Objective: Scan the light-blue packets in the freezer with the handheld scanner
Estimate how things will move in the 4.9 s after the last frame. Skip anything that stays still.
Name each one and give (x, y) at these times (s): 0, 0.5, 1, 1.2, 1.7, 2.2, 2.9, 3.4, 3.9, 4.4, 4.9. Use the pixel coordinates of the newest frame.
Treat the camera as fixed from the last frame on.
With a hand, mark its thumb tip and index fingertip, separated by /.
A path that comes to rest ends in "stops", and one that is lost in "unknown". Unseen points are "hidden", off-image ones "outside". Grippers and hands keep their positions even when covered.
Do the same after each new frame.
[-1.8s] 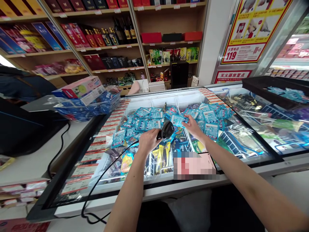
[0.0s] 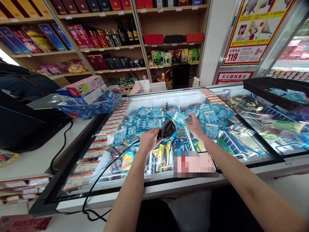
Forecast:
black handheld barcode scanner: (168, 130) (167, 130) (159, 121) (153, 122) (147, 120) (144, 120) (150, 123) (161, 126) (165, 127) stops
light-blue packet: hidden hidden hidden hidden hidden (160, 124) (171, 121) (179, 114) (177, 116) stops
left hand: (161, 138)/(162, 131) (162, 137)/(162, 130) (157, 129)/(154, 124) (151, 129)/(148, 124) (146, 128)/(142, 124) (144, 127)/(140, 125) (148, 130)/(145, 126) (155, 134)/(155, 128) (159, 134)/(159, 129) stops
right hand: (185, 121)/(187, 117) (187, 120)/(188, 113) (189, 122)/(185, 119) (185, 122)/(182, 120) (167, 125)/(165, 122) (166, 131)/(163, 128) (171, 121)/(174, 115) (183, 117)/(185, 115) (182, 118)/(183, 116) stops

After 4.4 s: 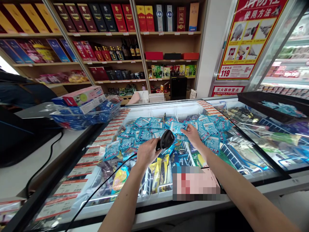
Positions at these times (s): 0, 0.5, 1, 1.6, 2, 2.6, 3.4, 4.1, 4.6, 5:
black handheld barcode scanner: (167, 140) (167, 140) (167, 140) (167, 140) (167, 139) (168, 140) (161, 137) (155, 132) (160, 136) (164, 139)
light-blue packet: hidden hidden hidden hidden hidden hidden hidden (166, 135) (175, 131) (176, 129)
left hand: (160, 149)/(160, 141) (160, 149)/(160, 141) (160, 149)/(160, 142) (160, 149)/(160, 142) (161, 149)/(160, 142) (163, 148)/(163, 141) (155, 146)/(155, 139) (151, 142)/(149, 135) (154, 144)/(154, 137) (157, 147)/(158, 140)
right hand: (183, 130)/(184, 128) (182, 130)/(183, 128) (182, 130)/(183, 128) (184, 129)/(185, 127) (184, 129)/(185, 127) (184, 129)/(185, 124) (182, 132)/(181, 131) (166, 138)/(164, 133) (178, 135)/(179, 125) (179, 134)/(180, 125)

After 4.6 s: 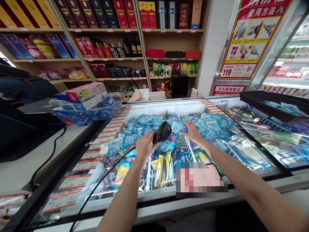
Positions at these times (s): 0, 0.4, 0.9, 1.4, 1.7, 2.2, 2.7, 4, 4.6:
black handheld barcode scanner: (163, 132) (167, 136) (167, 137) (168, 137) (168, 137) (167, 137) (162, 134) (154, 131) (164, 135)
light-blue packet: (178, 128) (179, 126) (179, 127) (179, 126) (180, 126) (185, 122) (185, 119) hidden hidden
light-blue packet: hidden hidden hidden hidden hidden hidden hidden (169, 129) (178, 124)
left hand: (157, 140)/(157, 133) (160, 144)/(161, 137) (161, 144)/(161, 137) (161, 145)/(162, 138) (161, 144)/(161, 138) (160, 144)/(161, 137) (157, 142)/(156, 135) (152, 138)/(149, 135) (159, 143)/(158, 137)
right hand: (180, 132)/(182, 123) (181, 131)/(183, 122) (181, 131)/(183, 122) (181, 131)/(183, 122) (181, 131)/(182, 121) (187, 127)/(185, 124) (186, 125)/(181, 124) (171, 128)/(171, 122) (183, 125)/(185, 126)

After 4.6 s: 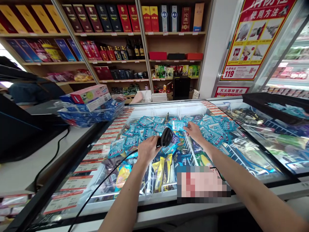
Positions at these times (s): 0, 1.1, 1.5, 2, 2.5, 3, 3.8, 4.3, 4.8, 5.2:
black handheld barcode scanner: (166, 137) (168, 139) (168, 139) (164, 137) (159, 135) (150, 131) (152, 132) (156, 133) (162, 137) (166, 139)
light-blue packet: hidden hidden hidden hidden hidden hidden (170, 130) (171, 129) (182, 127) (179, 126)
left hand: (160, 146)/(159, 139) (163, 147)/(162, 141) (162, 147)/(162, 140) (158, 145)/(157, 139) (155, 143)/(154, 138) (149, 139)/(145, 136) (151, 140)/(146, 136) (153, 142)/(150, 138) (157, 145)/(156, 140) (160, 147)/(159, 141)
right hand: (184, 127)/(186, 128) (185, 126)/(188, 128) (185, 126)/(185, 124) (186, 127)/(187, 120) (187, 128)/(183, 125) (182, 128)/(178, 125) (176, 137)/(172, 137) (172, 132)/(170, 123) (187, 125)/(188, 126) (184, 127)/(186, 123)

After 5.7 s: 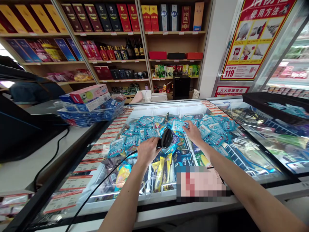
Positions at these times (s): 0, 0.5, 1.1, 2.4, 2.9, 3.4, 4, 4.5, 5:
black handheld barcode scanner: (166, 139) (168, 139) (168, 139) (158, 134) (145, 131) (135, 130) (144, 131) (151, 132) (166, 138)
light-blue packet: hidden hidden hidden hidden hidden (152, 134) (168, 134) (177, 133) (185, 126)
left hand: (160, 147)/(160, 141) (162, 148)/(161, 141) (162, 148)/(161, 141) (154, 143)/(153, 138) (144, 139)/(140, 136) (137, 136)/(132, 136) (144, 138)/(139, 136) (149, 140)/(145, 137) (160, 146)/(160, 140)
right hand: (184, 127)/(185, 123) (184, 127)/(185, 122) (184, 127)/(185, 122) (184, 129)/(183, 124) (180, 131)/(177, 127) (161, 140)/(156, 135) (169, 131)/(168, 127) (178, 129)/(183, 128) (191, 125)/(192, 126)

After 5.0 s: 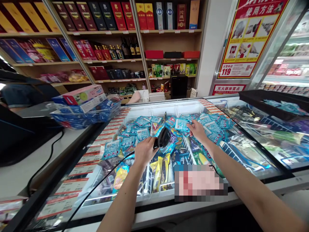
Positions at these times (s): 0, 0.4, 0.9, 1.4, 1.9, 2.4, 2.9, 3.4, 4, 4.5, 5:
black handheld barcode scanner: (163, 138) (166, 139) (168, 140) (167, 140) (166, 139) (158, 136) (155, 135) (148, 133) (130, 130) (128, 130) (132, 130)
light-blue packet: hidden hidden hidden hidden hidden hidden hidden hidden hidden (152, 135) (163, 131)
left hand: (157, 146)/(157, 140) (159, 148)/(159, 141) (160, 149)/(161, 141) (160, 149)/(161, 142) (159, 147)/(159, 140) (153, 144)/(152, 138) (151, 143)/(149, 138) (145, 142)/(142, 138) (132, 138)/(126, 137) (130, 138)/(125, 137) (133, 138)/(128, 137)
right hand: (188, 124)/(189, 126) (187, 124)/(188, 124) (188, 125)/(188, 122) (188, 124)/(188, 122) (190, 124)/(188, 118) (190, 126)/(188, 120) (189, 128)/(185, 126) (185, 130)/(187, 125) (165, 138)/(160, 131) (160, 140)/(159, 138) (165, 136)/(169, 130)

